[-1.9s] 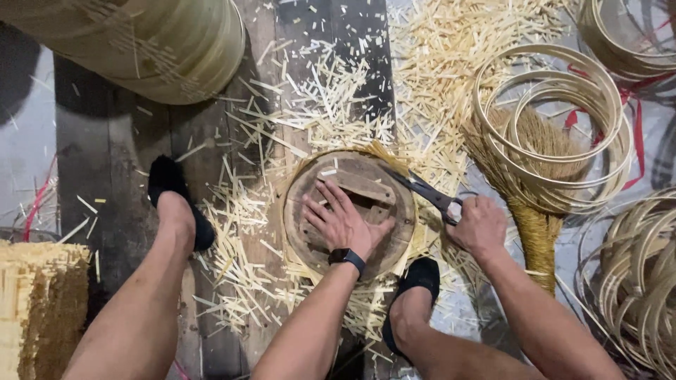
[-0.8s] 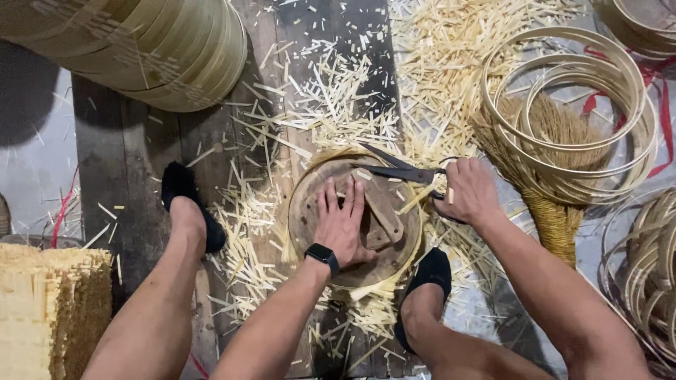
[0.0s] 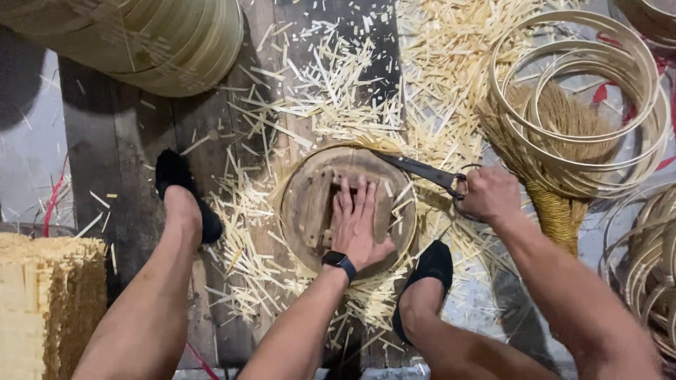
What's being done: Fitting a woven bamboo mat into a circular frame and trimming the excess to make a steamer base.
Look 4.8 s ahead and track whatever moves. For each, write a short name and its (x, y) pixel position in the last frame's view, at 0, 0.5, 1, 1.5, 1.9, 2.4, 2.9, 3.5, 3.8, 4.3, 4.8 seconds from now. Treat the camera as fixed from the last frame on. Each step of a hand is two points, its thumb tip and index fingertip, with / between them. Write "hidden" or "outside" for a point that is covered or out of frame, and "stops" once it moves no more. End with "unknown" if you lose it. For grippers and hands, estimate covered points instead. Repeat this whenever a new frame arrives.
black scissors: (435, 175) (436, 178) (433, 184) (432, 179) (434, 175) (433, 179) (431, 173) (429, 180) (407, 176) (419, 196) (403, 175)
left hand: (388, 243)/(367, 183) (376, 262)/(384, 199) (392, 231)/(355, 196) (390, 245)/(361, 201) (380, 260)/(365, 209) (362, 276)/(366, 221) (356, 261)/(350, 215) (378, 251)/(363, 194) (376, 259)/(373, 202) (371, 263)/(379, 210) (370, 262)/(381, 212)
right hand: (458, 187)/(474, 186) (457, 197)/(475, 189) (442, 202)/(472, 191) (450, 197)/(470, 190) (454, 186)/(467, 188) (454, 189)/(466, 185) (452, 185)/(470, 186) (449, 190)/(467, 194) (435, 193)/(450, 187) (434, 218)/(456, 214) (422, 196)/(447, 186)

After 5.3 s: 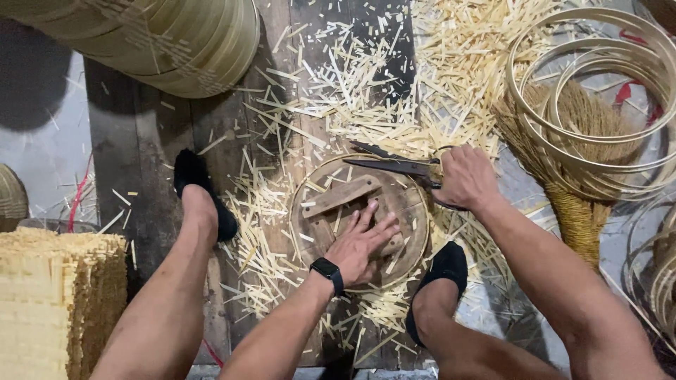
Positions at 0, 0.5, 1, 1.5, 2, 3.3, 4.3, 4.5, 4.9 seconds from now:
black scissors: (410, 167) (427, 174) (438, 175) (479, 158) (480, 169) stops
round wooden mold: (359, 222) (361, 228) (363, 229) (363, 225) (362, 230) (356, 220) (362, 199) (369, 170) (457, 222)
round woven bamboo tray: (359, 222) (361, 228) (363, 229) (363, 225) (362, 230) (356, 220) (362, 199) (347, 171) (347, 156)
left hand: (366, 263)/(397, 227) (361, 274)/(397, 251) (354, 281)/(391, 267) (378, 197)/(378, 195) (395, 174)/(381, 171) (291, 225)/(290, 228) (340, 248)/(332, 245) (346, 220)/(328, 205) (300, 189)/(303, 179)
right hand: (438, 189)/(459, 174) (444, 192)/(470, 181) (469, 189)/(480, 185) (477, 194)/(513, 178) (422, 226)/(426, 228) (419, 234)/(423, 231) (398, 211)/(411, 183) (360, 198)/(364, 171) (515, 203)/(493, 178)

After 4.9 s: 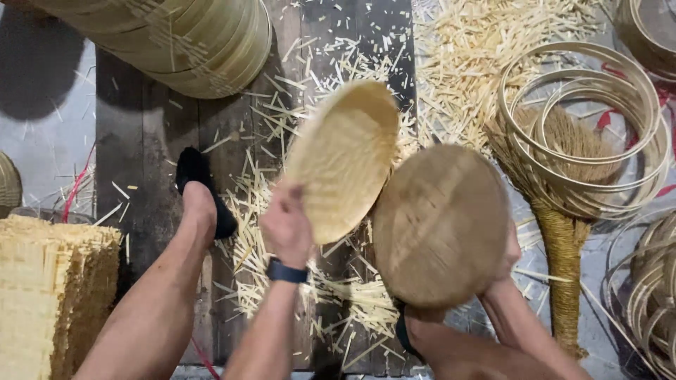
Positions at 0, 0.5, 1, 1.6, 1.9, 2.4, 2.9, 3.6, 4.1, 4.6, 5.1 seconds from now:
round wooden mold: (440, 226) (349, 190) stops
round woven bamboo tray: (340, 161) (339, 193) (359, 199) outside outside outside outside hidden hidden hidden hidden
square woven bamboo mat: (40, 287) (40, 287) (40, 287) (40, 287) (40, 287) (40, 287) (40, 287) (9, 281) (33, 228) outside (365, 200)
small bunch of woven bamboo mats: hidden hidden hidden hidden hidden hidden hidden (33, 276) (79, 218) (70, 249) (70, 249)
left hand: (294, 191)/(296, 184) (262, 152)/(266, 187) (434, 245)/(422, 210) outside outside outside outside (86, 289)/(64, 291) (151, 223)/(138, 213) (17, 223)/(36, 225) (369, 287)/(370, 249)
right hand: (494, 211)/(474, 189) (449, 225)/(420, 220) (434, 249)/(430, 258) (433, 241)/(430, 246) (434, 241)/(432, 244) (432, 241)/(432, 243) (434, 240)/(433, 244) (450, 215)/(451, 219) (444, 216)/(448, 216) (431, 209)/(436, 213) (437, 198)/(439, 199)

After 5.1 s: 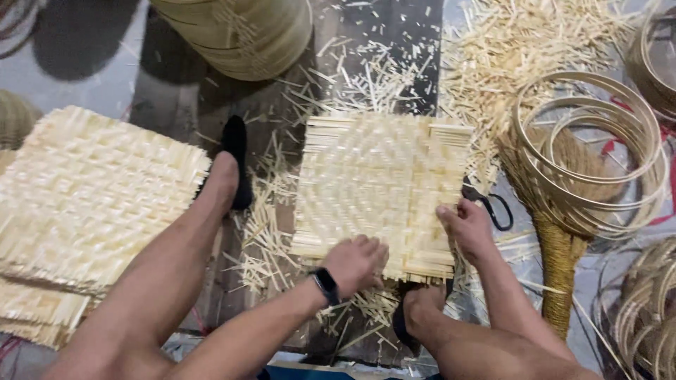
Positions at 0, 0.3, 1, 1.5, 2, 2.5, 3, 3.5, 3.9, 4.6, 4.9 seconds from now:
square woven bamboo mat: (382, 196) (384, 198) (415, 184) (389, 195) (382, 199) (389, 184) stops
thin bamboo hoop: (586, 129) (586, 129) (586, 129) (586, 129) (590, 141) outside (460, 83) (409, 167) (405, 183) (391, 173) (385, 181)
left hand: (380, 277)/(383, 241) (317, 191)/(304, 189) (377, 234)/(380, 232) (323, 196)/(314, 195) (323, 197)/(313, 192) (334, 172)/(293, 147) (376, 133)/(401, 131) (304, 138)/(321, 146) (310, 140)/(323, 154) (302, 157)/(317, 150) (311, 174)/(309, 165)
right hand: (444, 206)/(445, 208) (444, 210)/(448, 208) (377, 234)/(378, 202) (383, 230)/(386, 197) (568, 190)/(576, 178) (619, 191)/(610, 188) (609, 51)/(624, 25) (545, 126)/(528, 105) (522, 146)/(505, 128) (501, 154)/(478, 151) (460, 179)/(464, 160)

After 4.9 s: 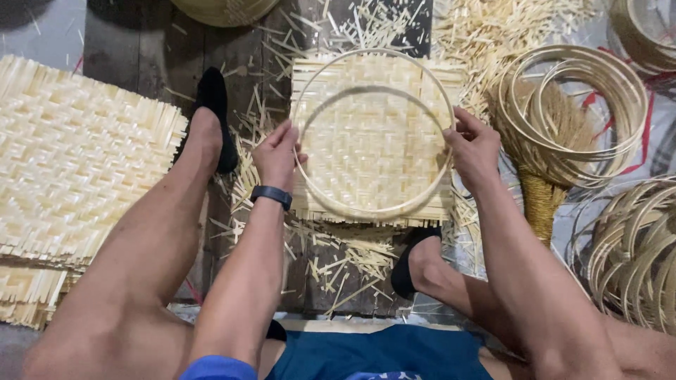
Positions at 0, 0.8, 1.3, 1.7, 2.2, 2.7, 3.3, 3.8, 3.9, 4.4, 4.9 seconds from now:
black scissors: (468, 147) (468, 147) (468, 147) (468, 147) (468, 147) (468, 147) (468, 147) (468, 147) (468, 147) (454, 149) (444, 150)
round wooden mold: hidden hidden hidden hidden hidden hidden hidden hidden hidden (374, 129) (364, 158)
square woven bamboo mat: (374, 140) (374, 140) (374, 140) (374, 140) (372, 122) (375, 111) (375, 126) (375, 126) (360, 130) (391, 118) (382, 127)
thin bamboo hoop: (374, 131) (373, 136) (371, 140) (368, 117) (375, 106) (378, 99) (376, 127) (376, 127) (360, 132) (391, 116) (383, 126)
left hand: (289, 128)/(286, 119) (294, 139)/(292, 132) (299, 143)/(295, 138) (303, 120)/(295, 105) (369, 64)/(369, 64) (374, 62)/(361, 82) (326, 91)/(317, 80) (274, 114)/(273, 134) (274, 119)/(280, 142) (252, 98)/(288, 104) (358, 132)/(318, 117)
right hand: (447, 130)/(450, 110) (435, 138)/(443, 133) (436, 143)/(443, 139) (420, 137)/(431, 125) (335, 191)/(337, 159) (396, 73)/(391, 87) (468, 79)/(448, 85) (452, 126)/(452, 122) (435, 133)/(435, 132) (476, 115)/(456, 131) (449, 171)/(466, 159)

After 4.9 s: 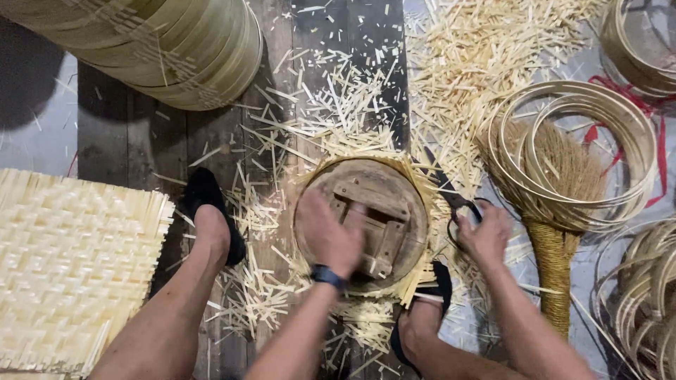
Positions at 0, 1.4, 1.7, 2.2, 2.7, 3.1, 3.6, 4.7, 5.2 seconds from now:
black scissors: (454, 199) (426, 188) (433, 191) (425, 191) (422, 190) (432, 191) (435, 194) (418, 190) (414, 188)
round wooden mold: (361, 224) (361, 227) (360, 228) (353, 229) (347, 227) (347, 226) (350, 231) stops
left hand: (350, 201)/(308, 185) (401, 241)/(370, 189) (394, 253)/(383, 195) (374, 271)/(389, 214) (395, 232)/(353, 204) (386, 255)/(362, 210) (374, 276)/(370, 224) (392, 256)/(363, 201) (380, 276)/(376, 213)
right hand: (461, 222)/(481, 208) (442, 204)/(462, 200) (447, 212)/(472, 204) (437, 215)/(467, 200) (433, 212)/(463, 197) (453, 211)/(473, 203) (453, 212)/(473, 204) (430, 204)/(452, 203) (424, 209)/(455, 197)

